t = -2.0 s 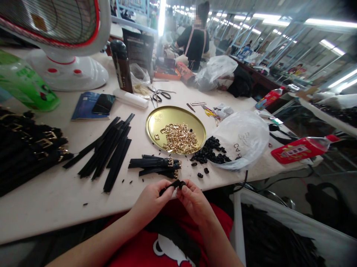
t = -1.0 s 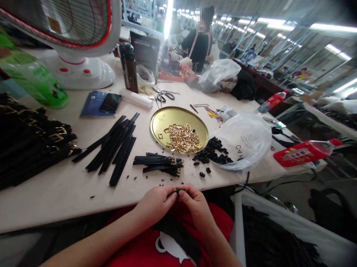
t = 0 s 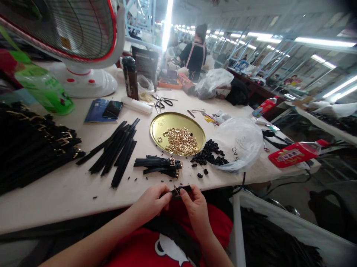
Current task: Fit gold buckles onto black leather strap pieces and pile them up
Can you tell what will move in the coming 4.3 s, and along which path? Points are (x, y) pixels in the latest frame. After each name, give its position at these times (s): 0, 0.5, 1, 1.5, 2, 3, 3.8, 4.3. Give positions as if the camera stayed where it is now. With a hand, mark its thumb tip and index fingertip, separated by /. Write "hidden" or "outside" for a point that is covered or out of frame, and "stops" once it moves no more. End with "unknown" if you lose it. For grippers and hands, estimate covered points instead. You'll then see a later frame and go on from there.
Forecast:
black strap with gold buckle: (175, 193) (170, 204) (174, 198) (174, 203) (173, 207) (169, 205) (169, 212) (167, 209)
left hand: (172, 195)/(169, 200) (171, 201)/(169, 209) (171, 199)/(175, 206) (177, 211)/(177, 205) (175, 211)/(177, 213) (165, 208)/(166, 209) (168, 212)/(170, 215) (164, 217)/(163, 221)
right hand: (182, 191)/(181, 193) (176, 206)/(173, 196) (180, 199)/(184, 197) (177, 199)/(183, 204) (179, 208)/(185, 212) (178, 203)/(180, 203) (173, 210)/(176, 211) (171, 214)/(173, 209)

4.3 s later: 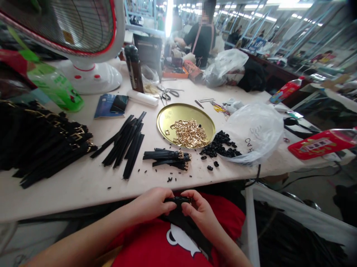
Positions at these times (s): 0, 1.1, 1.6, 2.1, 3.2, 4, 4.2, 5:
bunch of buckled black straps: (168, 158) (175, 159) (157, 154) (138, 149) (88, 156) (79, 143) (83, 147) (96, 143)
left hand: (174, 207)/(174, 211) (174, 153)/(173, 152) unknown
right hand: (181, 205)/(183, 200) (180, 169)/(183, 158) (183, 170)/(186, 161) (180, 172)/(183, 164) (181, 175)/(182, 168) unknown

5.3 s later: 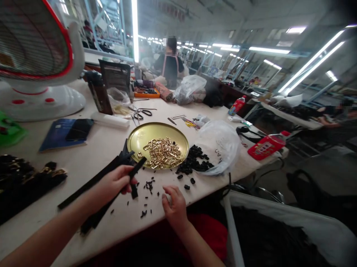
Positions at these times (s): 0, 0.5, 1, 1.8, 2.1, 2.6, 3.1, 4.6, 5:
black leather strap: (129, 175) (157, 211) (151, 217) (151, 228) (156, 215) (159, 215) (159, 208) (145, 205) (153, 204)
black keeper loop: hidden (187, 187) (177, 193) (178, 202) (175, 201) (168, 209) (161, 206) hidden hidden
gold buckle: hidden hidden hidden hidden hidden hidden hidden (157, 207) (166, 190)
left hand: (131, 177)/(135, 172) (162, 210)/(167, 202) (161, 210)/(168, 203) (160, 223)/(168, 219) (158, 216)/(163, 221) (158, 218)/(154, 232) (153, 213)/(161, 204) (158, 205)/(153, 213) (154, 207)/(153, 217)
right hand: (168, 196)/(165, 188) (186, 188)/(186, 188) (179, 191)/(178, 194) (181, 202)/(182, 204) (177, 202)/(177, 194) (170, 211)/(168, 206) (163, 207)/(163, 205) (154, 214)/(155, 203) (168, 193)/(169, 188)

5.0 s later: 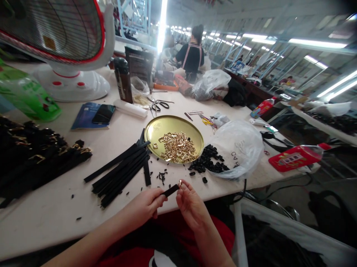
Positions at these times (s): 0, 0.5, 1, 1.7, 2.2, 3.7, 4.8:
black leather strap: (167, 194) (171, 193) (169, 200) (175, 197) (177, 194) (171, 185) (170, 194)
gold buckle: (180, 183) (169, 193) (168, 201) (170, 199) (172, 194) hidden hidden
black keeper loop: hidden hidden hidden hidden hidden (215, 159) (182, 190)
left hand: (168, 197)/(166, 206) (171, 200)/(168, 203) (171, 206)/(167, 210) (176, 204)/(167, 208) (179, 200)/(172, 206) (180, 186)/(173, 193) (177, 195)/(172, 204)
right hand: (183, 186)/(183, 182) (172, 196)/(172, 194) (174, 198)/(174, 205) (174, 199)/(177, 202) (178, 196)/(180, 199) (215, 159)/(214, 160) (184, 193)/(182, 185)

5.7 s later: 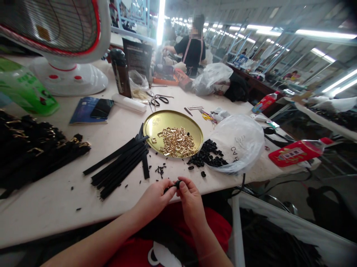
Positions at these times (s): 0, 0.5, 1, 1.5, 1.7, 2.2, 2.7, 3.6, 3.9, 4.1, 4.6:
black leather strap: (170, 188) (165, 192) (168, 180) (168, 186) (168, 195) (164, 201) (166, 197) (163, 214) (161, 219) (160, 218) (165, 215)
gold buckle: hidden (169, 191) (169, 185) (171, 190) (170, 196) (166, 196) (170, 201) (179, 205) (177, 210) hidden hidden
black keeper loop: (178, 184) (173, 188) (173, 183) (175, 188) (173, 193) (171, 196) hidden hidden hidden hidden hidden
left hand: (176, 189)/(177, 193) (167, 192)/(170, 185) (169, 186)/(170, 181) (170, 192)/(173, 185) (171, 196)/(171, 189) (167, 200)/(164, 205) (170, 205)/(166, 204) (163, 219)/(167, 209) (161, 221)/(166, 213) (161, 218)/(166, 215) (162, 223)/(171, 216)
right hand: (182, 183)/(180, 180) (175, 189)/(172, 189) (180, 185)/(182, 184) (181, 185)/(180, 184) (178, 192)/(178, 197) (181, 200)/(175, 203) (173, 200)/(168, 195) (170, 206)/(173, 201) (168, 210)/(170, 209) (167, 214)/(168, 212) (170, 216)/(165, 219)

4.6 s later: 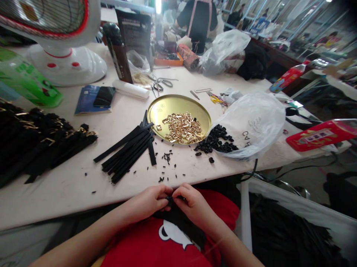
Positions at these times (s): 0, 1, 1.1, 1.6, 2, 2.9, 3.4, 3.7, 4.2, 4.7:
black leather strap: (171, 200) (169, 199) (169, 199) (172, 198) (171, 196) (163, 166) stops
gold buckle: hidden hidden hidden hidden (181, 192) (182, 161) stops
black leather strap: hidden hidden hidden hidden hidden hidden (177, 168) (178, 177) (167, 198) (176, 186)
black keeper loop: hidden hidden hidden hidden hidden (211, 152) (196, 152) (191, 166) (184, 180) (178, 185)
left hand: (169, 205)/(178, 199) (168, 204)/(164, 206) (168, 204)/(164, 206) (170, 202)/(169, 210) (171, 200)/(169, 203) (153, 143)/(163, 141) (180, 170)/(179, 177) (182, 179)/(183, 184) (178, 191)/(180, 197) (176, 189)/(173, 199)
right hand: (177, 199)/(172, 202) (176, 198)/(178, 197) (175, 198)/(177, 197) (176, 199)/(177, 198) (178, 198)/(180, 197) (211, 157)/(210, 153) (196, 155)/(195, 153) (194, 166)/(192, 163) (186, 179)/(185, 177) (180, 188)/(178, 185)

